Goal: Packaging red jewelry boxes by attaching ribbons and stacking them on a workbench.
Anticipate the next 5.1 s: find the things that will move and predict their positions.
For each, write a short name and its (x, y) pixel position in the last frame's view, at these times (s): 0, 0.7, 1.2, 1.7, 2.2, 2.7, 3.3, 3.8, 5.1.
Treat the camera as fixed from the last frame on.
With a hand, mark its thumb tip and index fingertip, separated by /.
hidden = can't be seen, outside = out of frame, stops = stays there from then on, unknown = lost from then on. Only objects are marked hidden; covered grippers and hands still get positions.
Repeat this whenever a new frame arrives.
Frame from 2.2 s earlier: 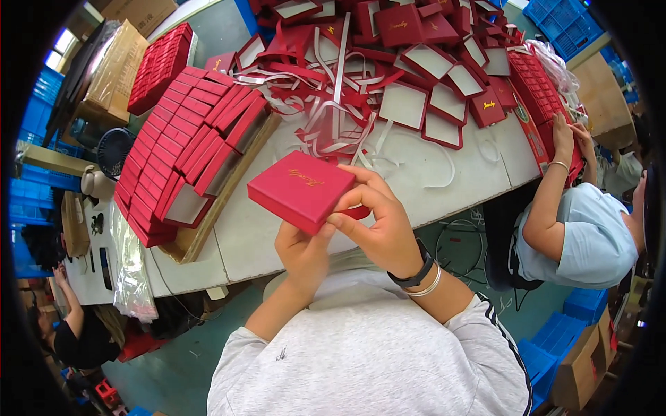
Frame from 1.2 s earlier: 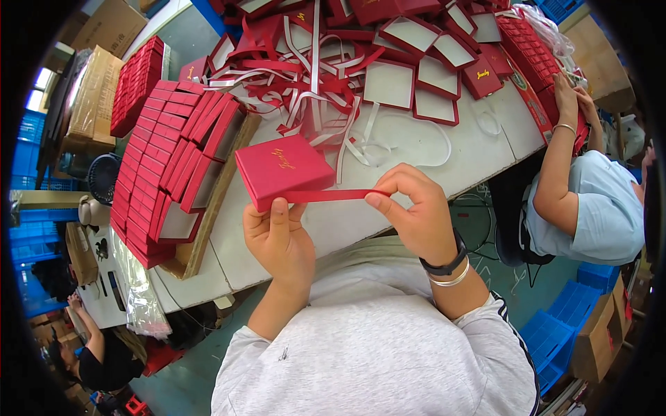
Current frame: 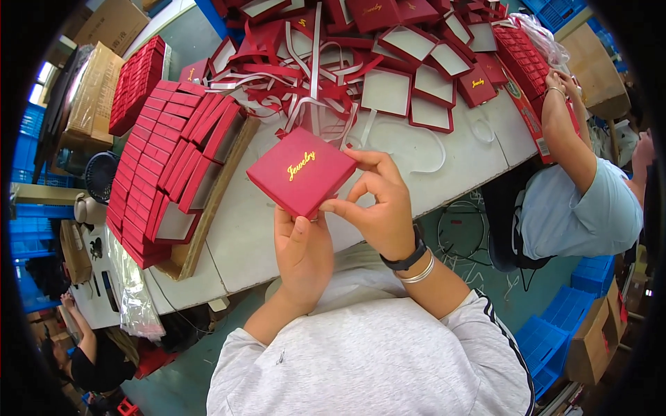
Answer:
red jewelry box lid: (301, 172) (318, 180) (262, 229) (208, 264) (190, 222) stops
left hand: (294, 217)/(297, 180) (279, 208)/(298, 186) (269, 291)/(250, 229) (184, 303)/(203, 259) (186, 264)/(169, 261) (189, 243)/(166, 237) (189, 241)/(166, 235) (182, 238)/(162, 236) (200, 247)/(165, 238)
right hand: (328, 207)/(350, 200) (336, 199)/(360, 158) (292, 230)/(274, 183) (208, 254)/(177, 247) (195, 214)/(177, 200) (187, 208)/(164, 192) (182, 209)/(167, 200) (191, 223)/(166, 212) (184, 236)/(170, 215)

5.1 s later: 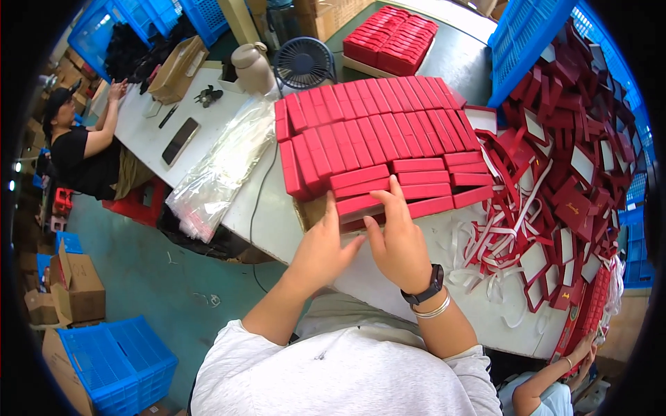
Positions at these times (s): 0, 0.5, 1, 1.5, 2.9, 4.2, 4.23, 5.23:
left hand: (362, 239)/(330, 192) (355, 245)/(335, 206) (357, 241)/(329, 193) (347, 223)/(330, 187) (401, 280)/(383, 282) (402, 271)/(391, 270) (402, 271)/(391, 270) (390, 270)/(383, 269)
right hand: (369, 222)/(378, 195) (373, 233)/(381, 196) (369, 236)/(361, 204) (367, 230)/(362, 193) (553, 280)/(561, 267) (547, 277)/(551, 264) (547, 277)/(551, 264) (557, 179)/(558, 167)

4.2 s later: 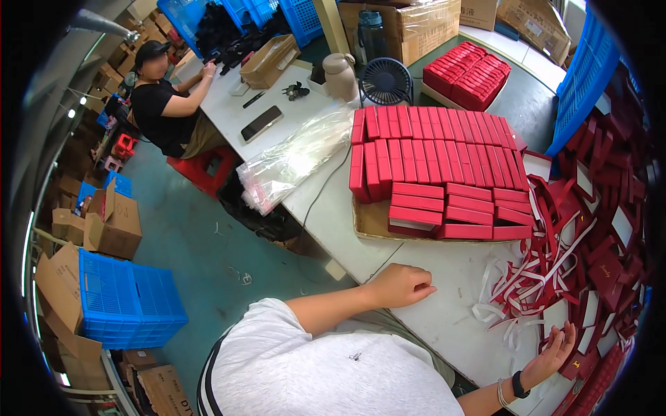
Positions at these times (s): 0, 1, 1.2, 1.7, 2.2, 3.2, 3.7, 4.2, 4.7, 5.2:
red jewelry box lid: hidden hidden (616, 252) (456, 306) (440, 284) (434, 287) stops
red box lid with white interior: hidden (596, 206) (575, 230) stops
left hand: (431, 291)/(421, 288) (421, 288)/(415, 285) (425, 289)/(417, 287) (426, 299)/(438, 288) (420, 301)/(429, 300) (458, 346)/(467, 341) (459, 353)/(461, 349) (456, 358)/(456, 354) (460, 351)/(465, 353) (454, 352)/(458, 347)
right hand: (563, 335)/(571, 324) (597, 239)/(600, 226) (614, 253)/(622, 239) (465, 335)/(487, 313) (538, 303)/(553, 295) (462, 374)/(480, 340) (465, 357)/(465, 360) (466, 357)/(474, 355) (469, 357)/(474, 351) (464, 355)/(470, 349)

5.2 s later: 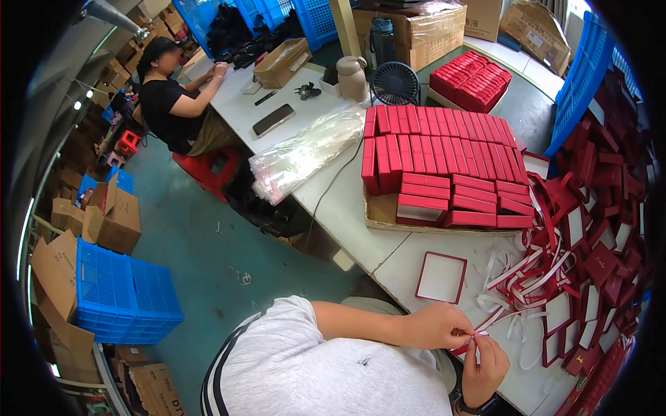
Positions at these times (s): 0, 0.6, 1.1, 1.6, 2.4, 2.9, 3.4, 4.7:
red ribbon strip: (473, 335) (477, 328) (476, 338) (473, 333) (470, 328) (473, 326) (473, 318) (474, 313)
left hand: (463, 341)/(467, 337) (462, 337)/(467, 336) (460, 344)/(464, 345) (458, 344)/(460, 344) (463, 348)/(468, 347) (466, 347)/(468, 348) (463, 353)/(468, 350) (463, 285)/(456, 282)
right hand: (473, 344)/(479, 337) (469, 345)/(476, 332) (465, 355)/(473, 347) (466, 355)/(473, 347) (470, 357)/(480, 352) (470, 358)/(481, 353) (476, 360)/(482, 357) outside

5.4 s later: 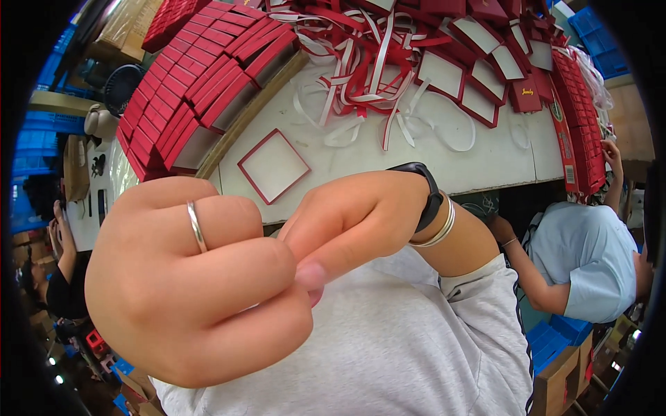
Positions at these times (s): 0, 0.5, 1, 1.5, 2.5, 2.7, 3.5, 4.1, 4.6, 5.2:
red jewelry box lid: (274, 165) (274, 165) (268, 153) (329, 169) (338, 210) (341, 212) (315, 127) (345, 154) (319, 135) (308, 139)
red ribbon strip: (314, 296) (313, 206) (527, 228) (433, 246) (427, 243) (430, 237) (373, 208) (353, 170) (366, 177) (344, 183)
left hand: (254, 314)/(268, 292) (232, 255)/(261, 214) (293, 187)/(286, 170) (281, 157)/(304, 144) (316, 172)/(326, 149) (311, 169)/(332, 158) (315, 167)/(316, 144) (332, 169)/(348, 169) (323, 167)/(319, 145) (295, 159)/(302, 138)
right hand: (294, 278)/(283, 306) (334, 223)/(314, 219) (607, 289)/(615, 272) (461, 271)/(468, 249) (446, 266)/(393, 234) (449, 243)/(388, 224) (373, 221)/(365, 176) (380, 196)/(373, 178) (383, 206)/(394, 147) (354, 201)/(365, 195)

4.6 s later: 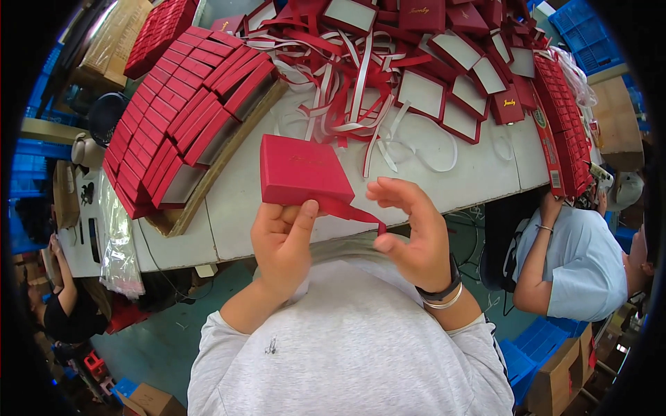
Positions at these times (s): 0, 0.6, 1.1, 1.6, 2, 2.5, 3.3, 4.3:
red jewelry box lid: (304, 172) (294, 175) (310, 184) (308, 190) (305, 181) (299, 180) (303, 181) (286, 188)
red ribbon strip: (352, 213) (330, 219) (343, 219) (352, 213) (351, 214) (347, 213) (352, 209) (325, 235)
left hand: (309, 204)/(305, 182) (281, 197)/(288, 174) (288, 197)/(307, 187) (291, 203)/(307, 188) (308, 209)/(303, 186) (300, 204)/(294, 184) (303, 210)/(297, 190) (244, 211)/(253, 180)
right hand: (369, 243)/(378, 183) (341, 235)/(352, 229) (355, 228)/(361, 225) (359, 217)/(362, 218) (359, 218)/(363, 220) (361, 220)/(373, 219) (364, 210)/(372, 208) (356, 251)/(360, 235)

